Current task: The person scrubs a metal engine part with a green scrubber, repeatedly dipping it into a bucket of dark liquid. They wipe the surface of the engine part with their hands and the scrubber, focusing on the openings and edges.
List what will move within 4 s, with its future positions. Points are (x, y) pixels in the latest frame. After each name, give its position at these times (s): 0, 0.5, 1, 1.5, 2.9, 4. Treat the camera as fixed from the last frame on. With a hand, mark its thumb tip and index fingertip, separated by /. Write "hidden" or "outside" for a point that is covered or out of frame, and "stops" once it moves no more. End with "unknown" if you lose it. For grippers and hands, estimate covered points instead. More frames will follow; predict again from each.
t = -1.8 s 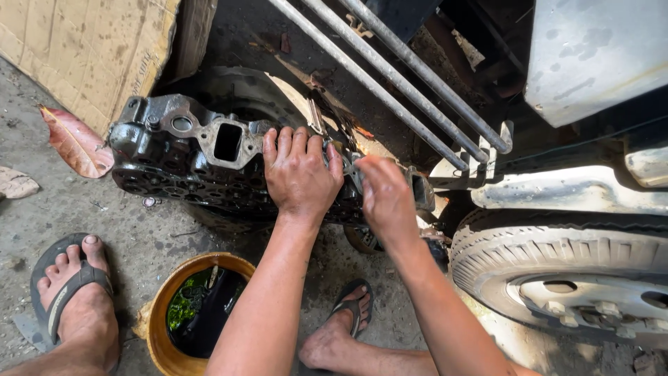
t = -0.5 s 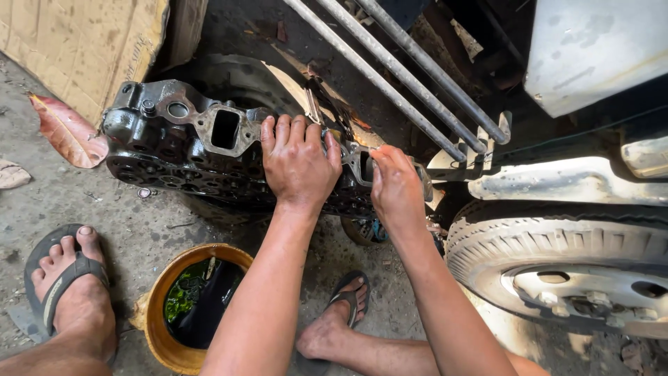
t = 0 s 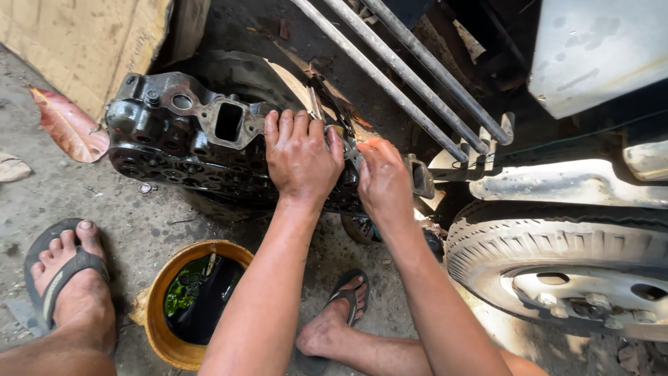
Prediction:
right hand: (363, 161)/(357, 150) (370, 161)/(361, 152) (363, 161)/(354, 152) (367, 160)/(355, 149) (345, 193)/(357, 162) (331, 209)/(357, 151)

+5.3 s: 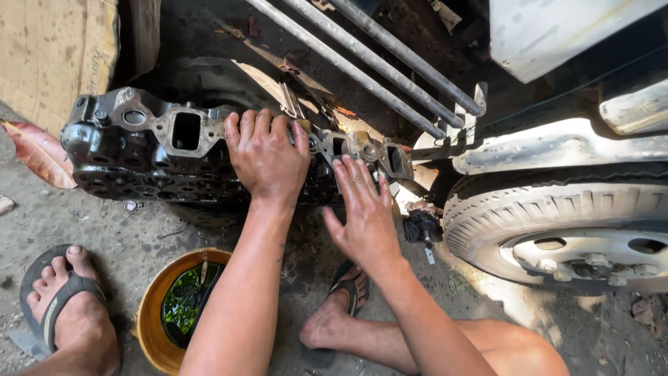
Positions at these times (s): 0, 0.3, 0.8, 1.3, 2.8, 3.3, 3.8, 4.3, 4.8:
small dark scrubbing pad: (348, 167) (363, 165) (349, 169) (349, 169) (344, 164) (342, 157) (341, 156) (349, 168) (337, 153)
right hand: (325, 213)/(336, 164) (334, 211)/(353, 160) (317, 221)/(338, 164) (323, 213)/(337, 165) (334, 210)/(333, 166) (328, 206)/(328, 161) (329, 203)/(327, 158) (333, 216)/(335, 170) (313, 201)/(323, 151)

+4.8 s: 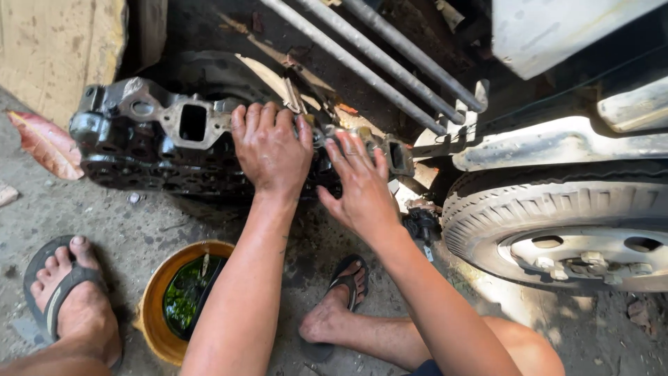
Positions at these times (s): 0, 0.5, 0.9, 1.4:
right hand: (316, 193)/(327, 145) (328, 197)/(330, 151) (332, 198)/(331, 149) (322, 190)/(329, 136)

